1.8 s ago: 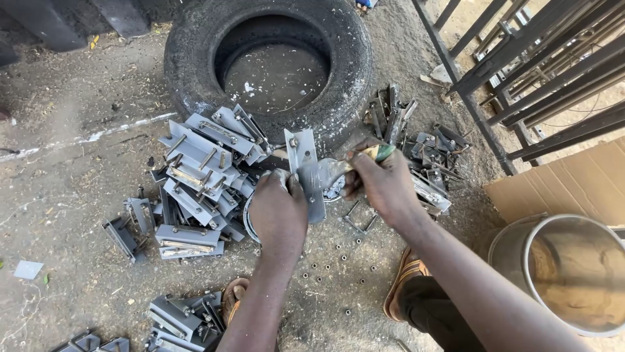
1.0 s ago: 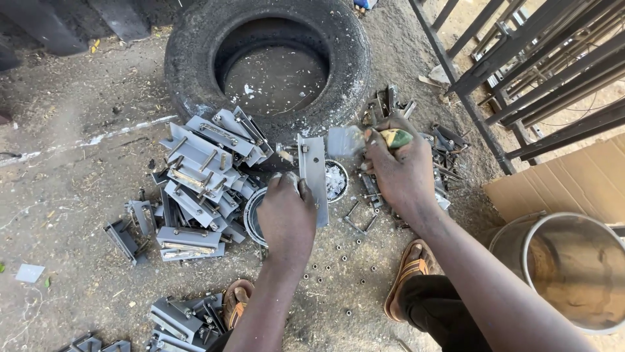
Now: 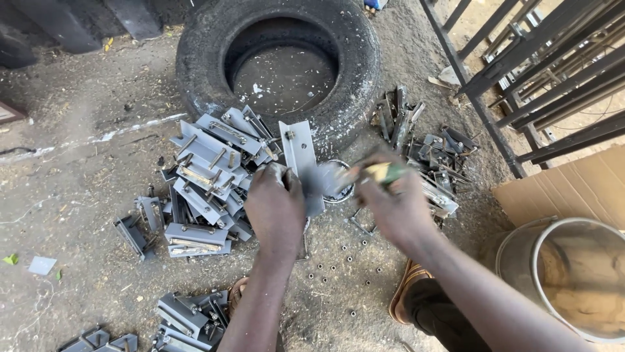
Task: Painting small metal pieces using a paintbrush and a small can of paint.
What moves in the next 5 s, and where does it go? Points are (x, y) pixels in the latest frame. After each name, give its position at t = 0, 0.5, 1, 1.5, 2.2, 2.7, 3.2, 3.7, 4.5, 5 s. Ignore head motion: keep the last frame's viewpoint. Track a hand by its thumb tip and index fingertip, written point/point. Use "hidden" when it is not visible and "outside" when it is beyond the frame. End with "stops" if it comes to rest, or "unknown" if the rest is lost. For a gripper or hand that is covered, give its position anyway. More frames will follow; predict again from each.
paintbrush with green-tipped handle: (353, 176) (336, 204) (351, 169) (326, 189) (331, 201) (345, 186) (346, 171) (353, 161) (377, 131) (395, 117)
grey painted angle bracket: (301, 166) (282, 163) (300, 165) (280, 148) (268, 144) (270, 152) (270, 147) (314, 167) (337, 179) (343, 183)
left hand: (290, 178)/(291, 180) (271, 179)/(270, 182) (291, 178)/(291, 179) (270, 169)/(277, 168) (254, 165)/(242, 159) (263, 171)/(270, 174) (265, 171)/(276, 173) (295, 176)/(300, 170) (320, 194)/(320, 190) (327, 198)/(325, 189)
right hand: (360, 183)/(353, 177) (342, 211)/(332, 212) (363, 177)/(356, 176) (336, 201)/(329, 193) (339, 211)/(330, 202) (350, 199)/(344, 192) (351, 180)/(345, 167) (357, 171)/(349, 162) (385, 132)/(377, 126) (408, 122)/(397, 114)

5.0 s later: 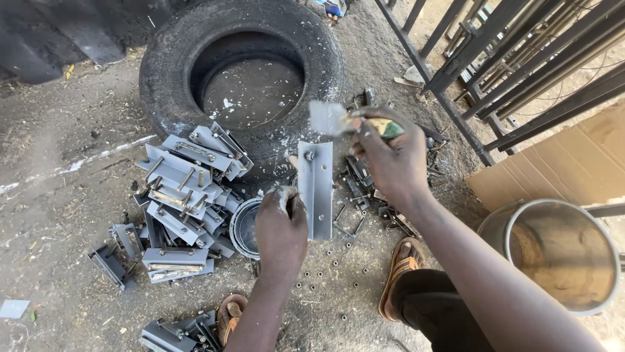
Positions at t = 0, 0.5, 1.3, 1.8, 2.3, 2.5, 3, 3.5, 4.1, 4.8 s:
paintbrush with green-tipped handle: (353, 122) (363, 127) (330, 200) (343, 180) (342, 164) (339, 215) (377, 157) (339, 200) (365, 185) (362, 196)
grey painted angle bracket: (315, 190) (311, 189) (254, 178) (291, 186) (288, 197) (271, 194) (267, 180) (279, 179) (292, 188) (286, 191)
left hand: (301, 207)/(299, 198) (294, 201)/(294, 196) (241, 198)/(245, 194) (283, 202)/(290, 198) (284, 211)/(291, 192) (270, 209)/(276, 191) (258, 186)/(262, 185) (270, 192)/(276, 187) (292, 200)/(294, 198) (268, 188)/(280, 185)
right hand: (366, 126)/(356, 119) (372, 124)/(368, 120) (351, 196)/(332, 194) (350, 186)/(341, 189) (356, 180)/(345, 176) (338, 230)/(330, 225) (354, 143)/(359, 150) (304, 195)/(300, 162) (335, 155)/(328, 149) (329, 165)/(322, 172)

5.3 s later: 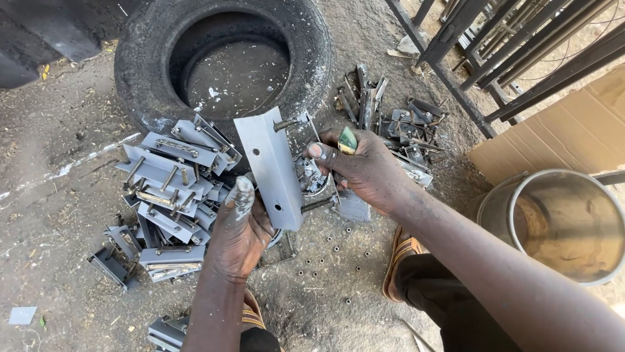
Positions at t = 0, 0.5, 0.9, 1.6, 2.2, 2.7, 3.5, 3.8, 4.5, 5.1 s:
paintbrush with green-tipped handle: (351, 176) (341, 185) (341, 187) (332, 142) (348, 212) (367, 182) (346, 216) (347, 215) (355, 211) (335, 221)
grey painted angle bracket: (270, 171) (271, 169) (275, 172) (279, 184) (259, 185) (274, 184) (277, 182) (276, 183) (290, 183) (269, 188)
small clamp plate with two bolts: (341, 209) (341, 209) (341, 209) (341, 209) (343, 207) (318, 146) (296, 178) (292, 182) (291, 185) (266, 187)
left hand: (246, 191)/(259, 189) (250, 182)/(266, 183) (263, 186)/(271, 175) (263, 194)/(262, 185) (254, 198)/(254, 187) (267, 184)/(269, 175) (269, 181)/(272, 171) (269, 180)/(271, 171) (285, 180)/(292, 179) (280, 196)/(281, 192)
right hand: (313, 150)/(312, 155) (304, 155)/(305, 161) (304, 157)/(303, 152) (323, 157)/(319, 152) (350, 218)/(345, 213) (332, 150)/(333, 146) (312, 178)/(311, 175) (311, 186)/(311, 182) (298, 184)/(312, 166) (278, 215)/(286, 188)

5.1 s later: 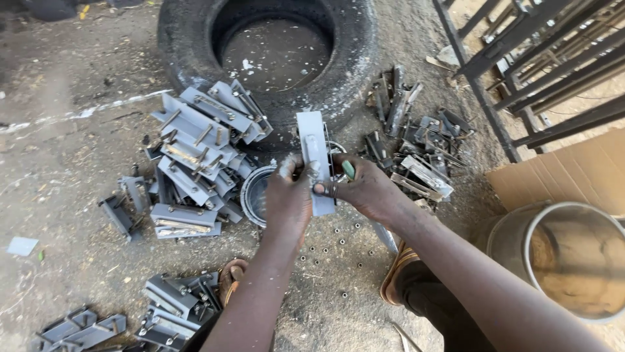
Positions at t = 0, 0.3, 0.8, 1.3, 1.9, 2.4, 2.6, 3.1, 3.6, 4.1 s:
paintbrush with green-tipped handle: (370, 209) (355, 215) (326, 220) (226, 221) (232, 218) (404, 213) (418, 201) (432, 175) (412, 201) (387, 195)
grey painted angle bracket: (315, 162) (302, 173) (273, 173) (158, 210) (160, 194) stops
small clamp plate with two bolts: (313, 160) (298, 173) (269, 177) (153, 213) (156, 197) stops
rusty unpainted bracket with bolts: (415, 187) (415, 187) (415, 187) (415, 187) (415, 187) (415, 187) (412, 186) (419, 172) (390, 192) (346, 205)
left hand: (321, 173)/(321, 170) (314, 173)/(313, 174) (286, 192)/(279, 195) (172, 220)/(182, 224) (173, 209)/(172, 212) (330, 254)/(328, 234) (341, 258)/(337, 225) (366, 253)/(361, 246) (426, 176)/(388, 172) (351, 167)/(345, 173)
right hand: (317, 191)/(325, 168) (295, 205)/(301, 181) (279, 220)/(291, 188) (177, 238)/(176, 217) (201, 228)/(203, 218) (392, 213)/(396, 215) (412, 203)/(424, 192) (427, 176)/(427, 181) (388, 223)/(403, 207) (388, 201)/(372, 190)

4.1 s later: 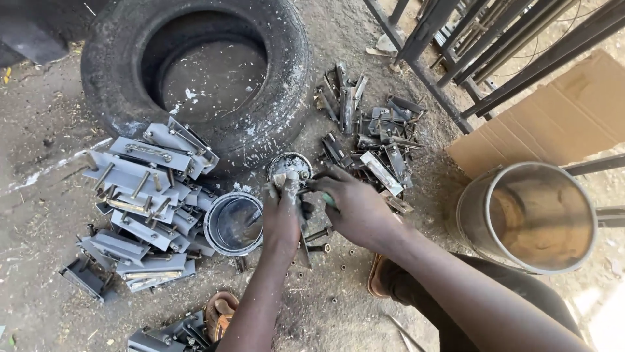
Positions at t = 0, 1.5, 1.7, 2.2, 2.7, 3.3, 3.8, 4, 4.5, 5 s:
paintbrush with green-tipped handle: (329, 200) (337, 195) (332, 195) (335, 192) (340, 190) (349, 182) (344, 183) (342, 186) (348, 180) (339, 186)
rusty unpainted bracket with bolts: (297, 217) (289, 225) (288, 226) (288, 223) (297, 213) (295, 211) (294, 208) (293, 209) (293, 205) (288, 206)
left hand: (291, 180)/(291, 185) (282, 183)/(279, 198) (287, 185)/(283, 199) (289, 195)/(279, 189) (305, 200)/(276, 188) (307, 205)/(282, 192) (298, 204)/(274, 187) (302, 202)/(277, 188) (296, 201)/(280, 190) (296, 194)/(276, 188)
right hand: (330, 207)/(315, 199) (334, 199)/(316, 181) (330, 201)/(311, 181) (334, 188)/(308, 169) (339, 198)/(312, 169) (345, 194)/(324, 159) (337, 193)/(316, 169) (338, 192)/(317, 167) (342, 190)/(318, 156) (337, 191)/(314, 156)

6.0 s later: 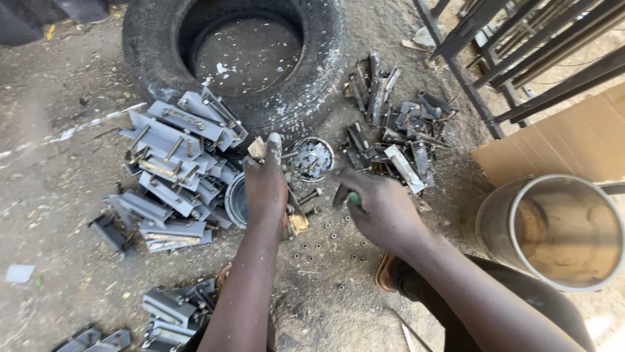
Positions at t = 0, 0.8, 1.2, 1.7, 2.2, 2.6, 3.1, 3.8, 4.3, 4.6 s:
paintbrush with green-tipped handle: (354, 199) (354, 198) (351, 201) (363, 229) (361, 231) (357, 237) (341, 215) (335, 197) (344, 203) (343, 201)
rusty unpainted bracket with bolts: (282, 189) (284, 187) (279, 188) (274, 185) (266, 182) (272, 180) (281, 177) (288, 178) (278, 172) (283, 175)
left hand: (272, 142)/(249, 163) (276, 138)/(252, 161) (268, 138)/(247, 164) (240, 150)/(256, 170) (231, 159)/(241, 170) (238, 148)/(249, 166) (268, 144)/(247, 155) (273, 146)/(252, 156) (268, 144)/(250, 155) (274, 146)/(254, 155)
right hand: (353, 203)/(330, 184) (353, 201)/(324, 183) (357, 195)/(322, 173) (336, 207)/(326, 165) (338, 198)/(327, 169) (329, 213)/(325, 170) (344, 206)/(313, 184) (313, 199)/(324, 205) (330, 201)/(317, 202) (327, 199)/(321, 201)

